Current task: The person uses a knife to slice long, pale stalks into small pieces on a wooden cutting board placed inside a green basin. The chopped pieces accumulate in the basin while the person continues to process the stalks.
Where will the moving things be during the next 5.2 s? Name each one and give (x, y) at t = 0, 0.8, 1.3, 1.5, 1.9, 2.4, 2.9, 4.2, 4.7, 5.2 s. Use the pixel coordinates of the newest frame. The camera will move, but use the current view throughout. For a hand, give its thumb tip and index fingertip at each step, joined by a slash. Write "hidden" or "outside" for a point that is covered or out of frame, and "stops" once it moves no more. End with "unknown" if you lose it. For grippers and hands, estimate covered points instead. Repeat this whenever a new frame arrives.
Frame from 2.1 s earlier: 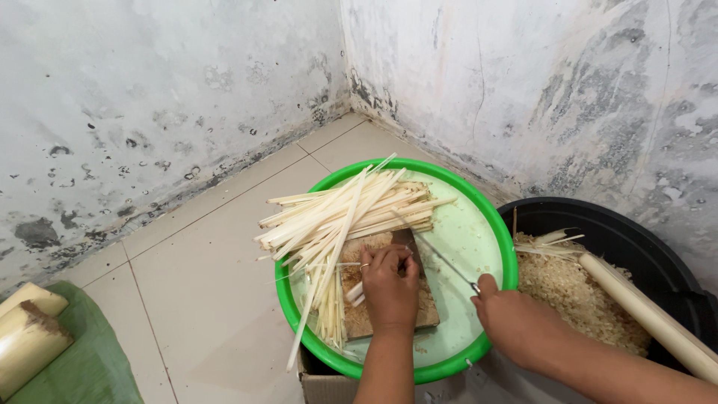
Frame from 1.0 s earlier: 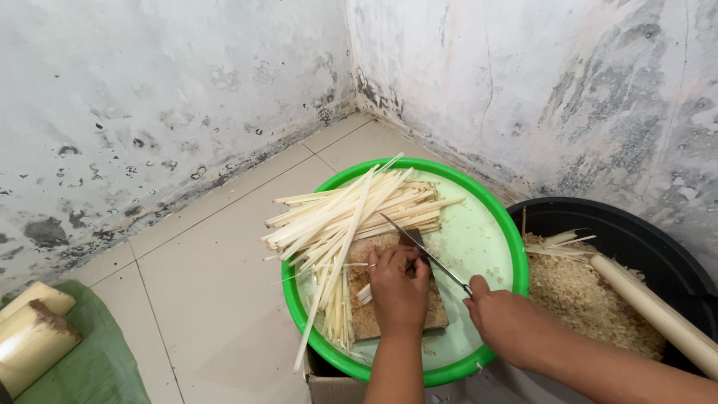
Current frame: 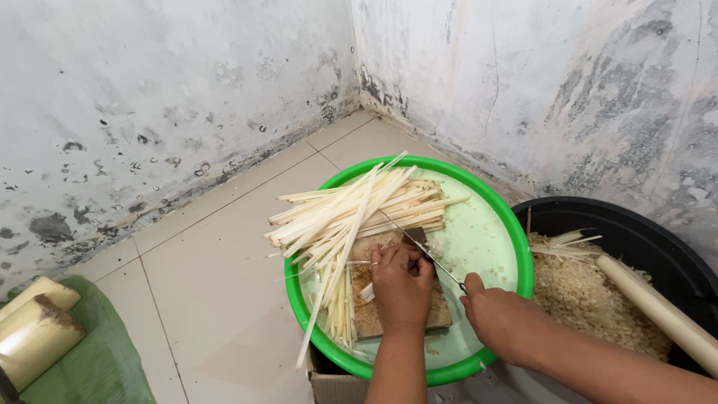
long steel kitchen knife: (438, 264) (465, 283) (442, 262) (461, 260) (467, 286) (442, 266) (467, 285) (457, 278) (434, 257) (461, 281)
right hand: (465, 300)/(480, 299) (498, 322)/(511, 316) (472, 299)/(487, 296) (487, 300)/(504, 296) (497, 326)/(515, 324) (471, 303)/(486, 300) (497, 322)/(514, 321) (489, 315)/(508, 316) (463, 291)/(480, 288) (494, 319)/(512, 322)

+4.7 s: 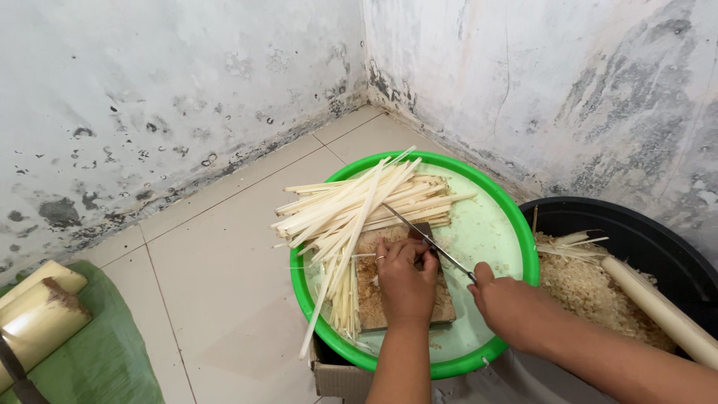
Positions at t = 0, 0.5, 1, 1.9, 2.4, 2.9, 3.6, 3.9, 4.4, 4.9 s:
long steel kitchen knife: (443, 254) (470, 278) (448, 262) (469, 275) (468, 258) (475, 280) (465, 263) (472, 276) (454, 264) (473, 278)
right hand: (472, 288)/(489, 286) (503, 317)/(521, 321) (477, 297)/(491, 297) (500, 312)/(518, 314) (495, 296)/(512, 295) (508, 318)/(524, 318) (492, 297)/(510, 299) (503, 311)/(522, 315) (482, 300)/(499, 300) (506, 316)/(521, 314)

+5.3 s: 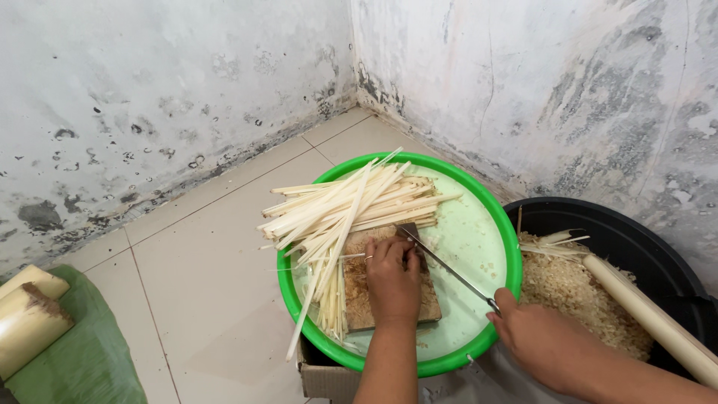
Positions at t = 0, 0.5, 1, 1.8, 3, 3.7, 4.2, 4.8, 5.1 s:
long steel kitchen knife: (461, 279) (439, 264) (460, 268) (435, 259) (455, 258) (453, 259) (453, 264) (450, 272) (427, 253)
small bundle of pale stalk strips: hidden hidden hidden hidden (378, 272) (378, 272) (407, 246) stops
left hand: (411, 252)/(409, 248) (411, 253)/(411, 251) (412, 254)/(413, 250) (414, 255)/(413, 250) (449, 270)/(440, 225) (447, 271)/(449, 237) (410, 251)/(401, 243) stops
right hand: (492, 317)/(508, 316) (467, 298)/(482, 297) (491, 303)/(507, 305) (464, 296)/(478, 294) (486, 300)/(505, 286) (483, 299)/(493, 280) (482, 303)/(491, 295) (481, 312)/(496, 310) (455, 289)/(467, 284)

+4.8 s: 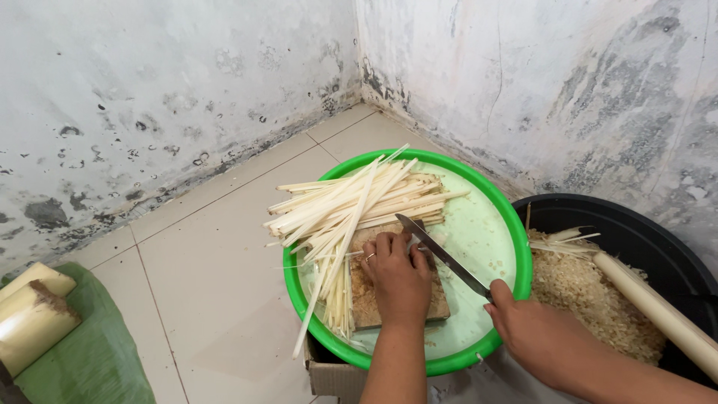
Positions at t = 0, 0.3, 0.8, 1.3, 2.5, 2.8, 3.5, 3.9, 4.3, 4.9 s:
long steel kitchen knife: (458, 269) (434, 251) (453, 260) (447, 261) (445, 258) (442, 256) (456, 267) (440, 256) (460, 258) (443, 258)
right hand: (489, 310)/(505, 309) (462, 288)/(475, 282) (484, 300)/(500, 297) (478, 301)/(491, 296) (474, 297)/(489, 292) (472, 295)/(486, 291) (494, 308)/(506, 304) (471, 299)/(484, 294) (493, 301)/(508, 298) (478, 300)/(488, 292)

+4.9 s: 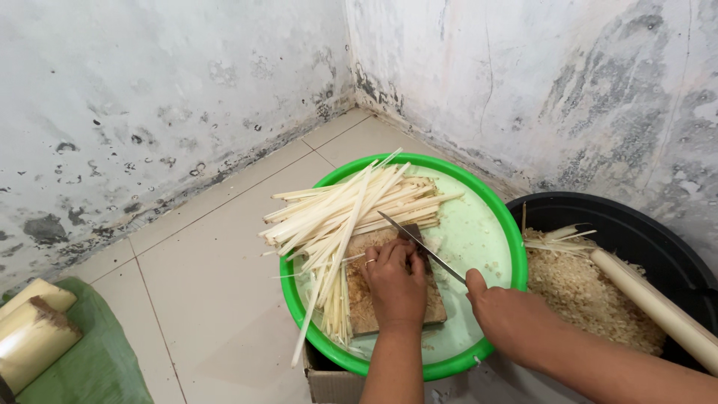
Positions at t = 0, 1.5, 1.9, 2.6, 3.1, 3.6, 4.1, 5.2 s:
long steel kitchen knife: (438, 260) (441, 257) (450, 267) (438, 258) (452, 271) (431, 256) (446, 266) (451, 258)
right hand: (474, 301)/(484, 293) (473, 297)/(487, 292) (485, 308)/(499, 304) (468, 298)/(482, 293) (487, 312)/(500, 308) (467, 297)/(477, 291) (480, 308)/(495, 305) (480, 298)/(496, 294)

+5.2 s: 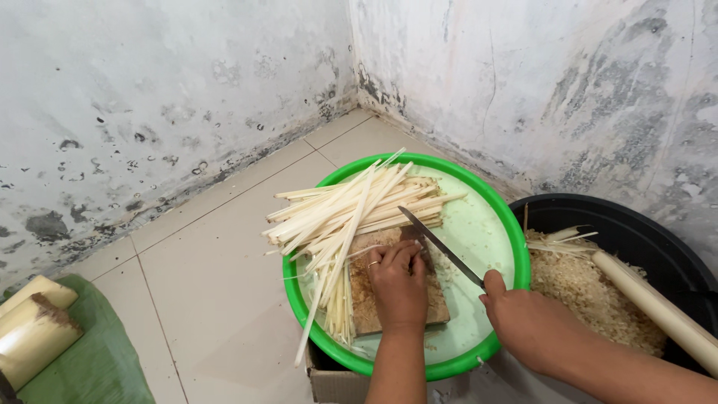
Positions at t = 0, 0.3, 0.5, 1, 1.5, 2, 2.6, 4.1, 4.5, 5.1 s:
long steel kitchen knife: (454, 259) (454, 272) (448, 267) (448, 258) (455, 271) (437, 256) (456, 273) (440, 258) (443, 259) (456, 272)
right hand: (484, 300)/(499, 296) (490, 316)/(502, 309) (485, 310)/(494, 301) (477, 298)/(493, 295) (499, 319)/(506, 308) (469, 298)/(483, 291) (492, 317)/(504, 308) (475, 299)/(487, 292) (474, 295)/(488, 291) (491, 312)/(503, 306)

